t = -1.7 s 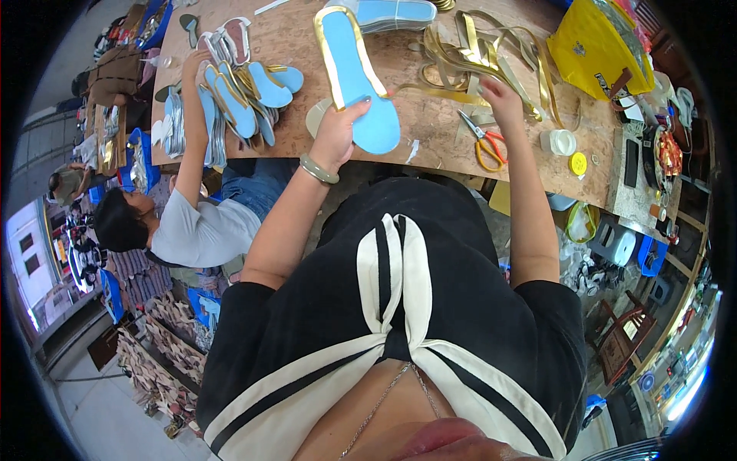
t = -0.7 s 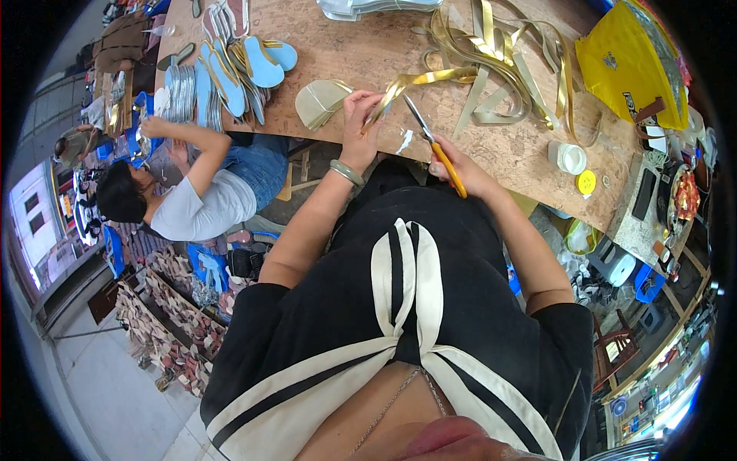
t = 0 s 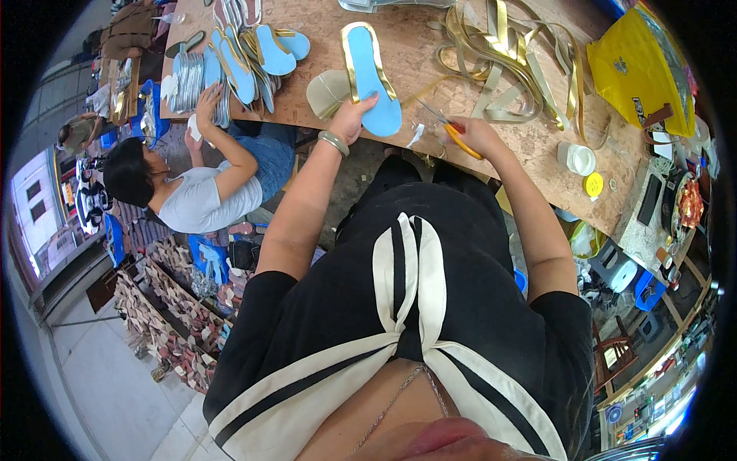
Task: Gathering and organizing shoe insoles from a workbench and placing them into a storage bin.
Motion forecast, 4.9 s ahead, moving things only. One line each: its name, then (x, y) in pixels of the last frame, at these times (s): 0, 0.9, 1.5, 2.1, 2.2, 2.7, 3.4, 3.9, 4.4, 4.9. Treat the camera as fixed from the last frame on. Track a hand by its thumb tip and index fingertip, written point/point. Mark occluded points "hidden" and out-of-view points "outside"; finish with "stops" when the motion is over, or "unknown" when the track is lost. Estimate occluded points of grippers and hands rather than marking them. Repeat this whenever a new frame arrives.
blue insole with gold trim: (371, 78) (377, 90) (367, 93) (403, 53) (396, 54) (394, 44) (357, 74) (335, 85) (294, 100) (287, 122)
orange-handled scissors: (453, 131) (488, 132) stops
gold trim strip: (428, 89) (428, 89) hidden hidden hidden hidden hidden hidden (413, 105) (417, 95)
left hand: (377, 96)/(379, 92) (302, 29)/(384, 29) (337, 24)/(389, 30) (386, 82)/(418, 87) (382, 81)/(417, 86) (377, 86)/(342, 56) (357, 126)/(333, 73) (315, 120)/(315, 94) (288, 129)/(302, 130) (292, 149)/(305, 143)
right hand: (445, 140)/(449, 128) (409, 100)/(411, 113) (366, 32)/(353, 33) outside outside outside (337, 37)/outside (355, 101)/(365, 91) (428, 108)/(434, 91) (430, 100)/(432, 96)

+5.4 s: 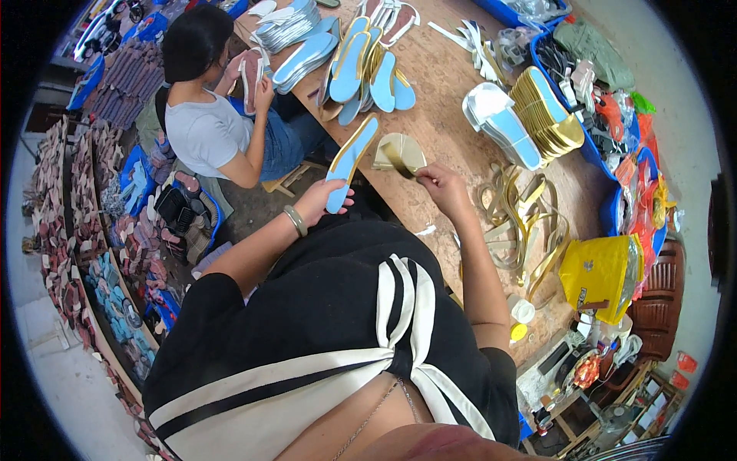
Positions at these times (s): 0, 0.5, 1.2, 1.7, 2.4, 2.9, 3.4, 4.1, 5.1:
blue insole with gold trim: (351, 161) (379, 112) (398, 55) (437, 95) (434, 101) (435, 95) (403, 43) (418, 69) (358, 67)
gold trim strip: (400, 161) (428, 107) hidden hidden hidden hidden hidden hidden hidden
silver sandal upper piece: (278, 20) (278, 20) (278, 20) (278, 17) outside outside (369, 9) (333, 4) (286, 11)
left hand: (342, 180)/(348, 184) (360, 133)/(367, 136) (383, 92)/(384, 79) (305, 30)/(300, 11) outside outside (348, 8)/(353, 3) (318, 5)/(317, 4) (350, 47)/(340, 44)
right hand: (423, 180)/(421, 174) (438, 85)/(433, 81) (377, 78)/(400, 65) (434, 109)/(439, 102) (433, 115)/(439, 109) (429, 109)/(437, 101) (400, 51)/(409, 46) (413, 80)/(420, 74) (383, 84)/(389, 79)

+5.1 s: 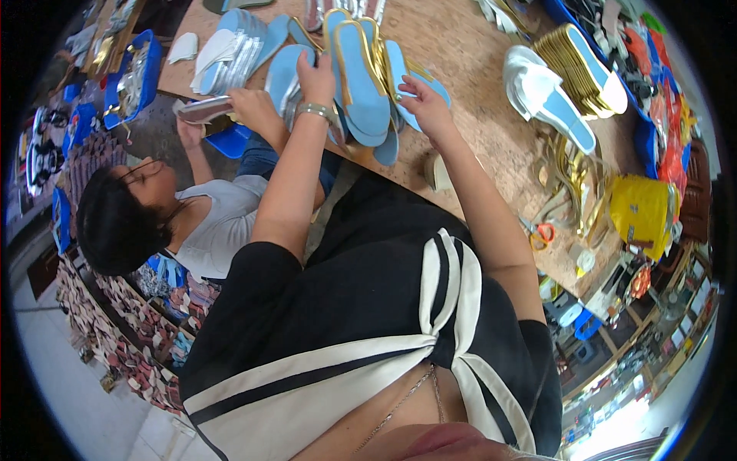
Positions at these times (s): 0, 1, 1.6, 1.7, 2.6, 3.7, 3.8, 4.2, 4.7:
blue insole with gold trim: (359, 83) (370, 88) (443, 62) (440, 62) (421, 59) stops
pile of gold-trimmed blue insoles: (371, 90) (386, 87) (445, 67) (444, 66) (427, 65) stops
stack of beige-gold sandal uppers: (439, 172) (439, 172) (439, 172) (439, 172) (442, 174) (446, 148) (445, 146) stops
left hand: (328, 53)/(309, 51) (354, 85)/(346, 79) (426, 44)/(401, 25) (420, 45)/(399, 28) (370, 61)/(364, 51) (439, 160)/(423, 132) (438, 159)/(422, 130) (438, 171)/(421, 140) (448, 218)/(439, 201)
right hand: (406, 98)/(405, 84) (443, 107)/(445, 98) (473, 110)/(474, 103) (473, 120)/(476, 112) (446, 177)/(464, 156) (463, 169)/(467, 156) (464, 164)/(470, 148) (473, 186)/(480, 174) (480, 223)/(477, 219)

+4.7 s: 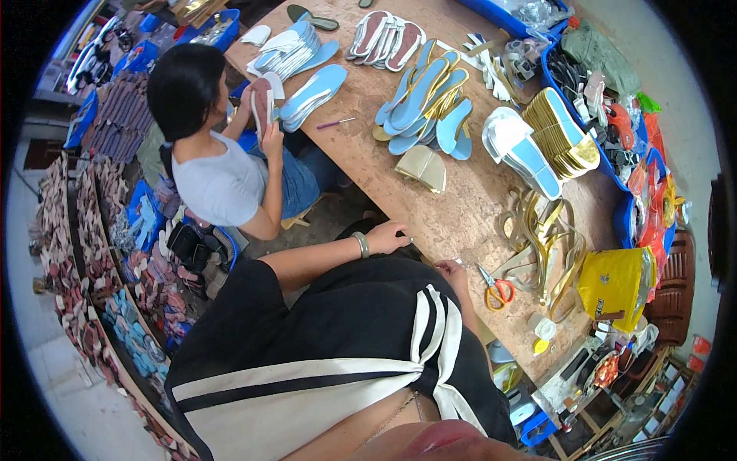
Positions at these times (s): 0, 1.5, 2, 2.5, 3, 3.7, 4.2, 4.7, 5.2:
blue insole with silver upper: (368, 35) (371, 32) (374, 11) (420, 16) (348, 69) (406, 124) (454, 200) (572, 305) (511, 233)
left hand: (408, 242)/(405, 228) (379, 54)/(362, 40) (372, 35)/(374, 31) (407, 51)/(415, 45) (355, 97)/(371, 94) (374, 144)/(403, 152) (420, 154)/(451, 157) (462, 163)/(493, 167) (500, 160)/(532, 177)
right hand: (441, 268)/(438, 264) (442, 248)/(442, 245) (434, 239)/(435, 236) (451, 198)/(450, 193) (404, 162)/(402, 157) (413, 161)/(441, 129) (445, 244)/(495, 216) (528, 291)/(570, 278) (472, 262)/(532, 256)

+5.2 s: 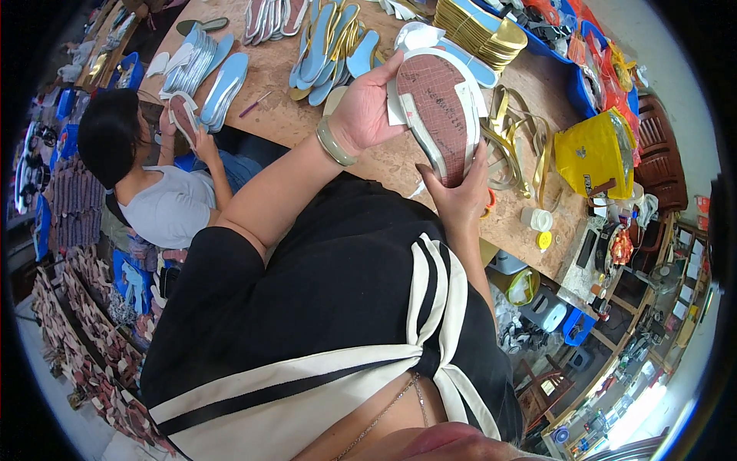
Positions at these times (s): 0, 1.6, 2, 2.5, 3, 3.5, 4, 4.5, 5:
blue insole with silver upper: (440, 113) (430, 97) (424, 95) (430, 93) (417, 96) (409, 99) (406, 102) (405, 102) (414, 103)
white sandal upper piece: (398, 104) (385, 92) (385, 91) (385, 89) (372, 93) (363, 99) (360, 101) (361, 102) hidden
left hand: (398, 53)/(442, 56) (376, 41)/(425, 39) unknown
right hand: (423, 169)/(484, 139) (414, 153)/(474, 122) (416, 149)/(472, 115) (416, 149)/(475, 118) (410, 151)/(467, 118) (401, 154)/(461, 119) (400, 157)/(458, 123) (403, 156)/(457, 121) (413, 157)/(433, 120)

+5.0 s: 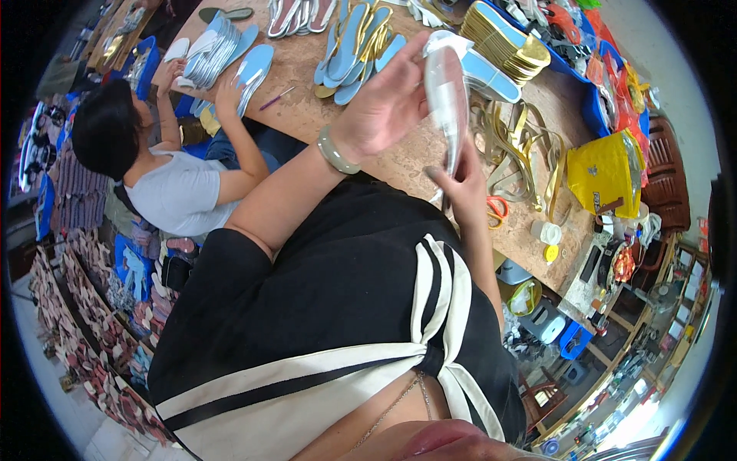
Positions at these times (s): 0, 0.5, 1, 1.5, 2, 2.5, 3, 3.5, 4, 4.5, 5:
blue insole with silver upper: (447, 112) (462, 119) (420, 115) (441, 68) (409, 31) (444, 57) (435, 40) (435, 36) outside (370, 7) (332, 34)
blue insole with silver upper: hidden hidden (284, 8) (284, 8) (284, 8) (287, 5) outside outside outside (303, 26) (288, 57)
left hand: (407, 62)/(439, 47) (439, 77)/(446, 78) (409, 48)/(403, 47) (397, 91)/(401, 77) (375, 81)/(377, 48) (297, 24)/(279, 15) (297, 7)/(312, 3) (306, 4)/(327, 0) (352, 20)/(374, 15) (308, 38)/(328, 36) (294, 64)/(312, 62)
right hand: (443, 165)/(463, 129) (503, 153)/(417, 125) (453, 146)/(389, 140) (431, 89)/(437, 79) (373, 69)/(388, 53) (417, 88)/(430, 80) (408, 70)/(418, 65) (409, 68)/(416, 61) (389, 15)/(387, 17) (363, 33)/(360, 33) (332, 55)/(331, 54)

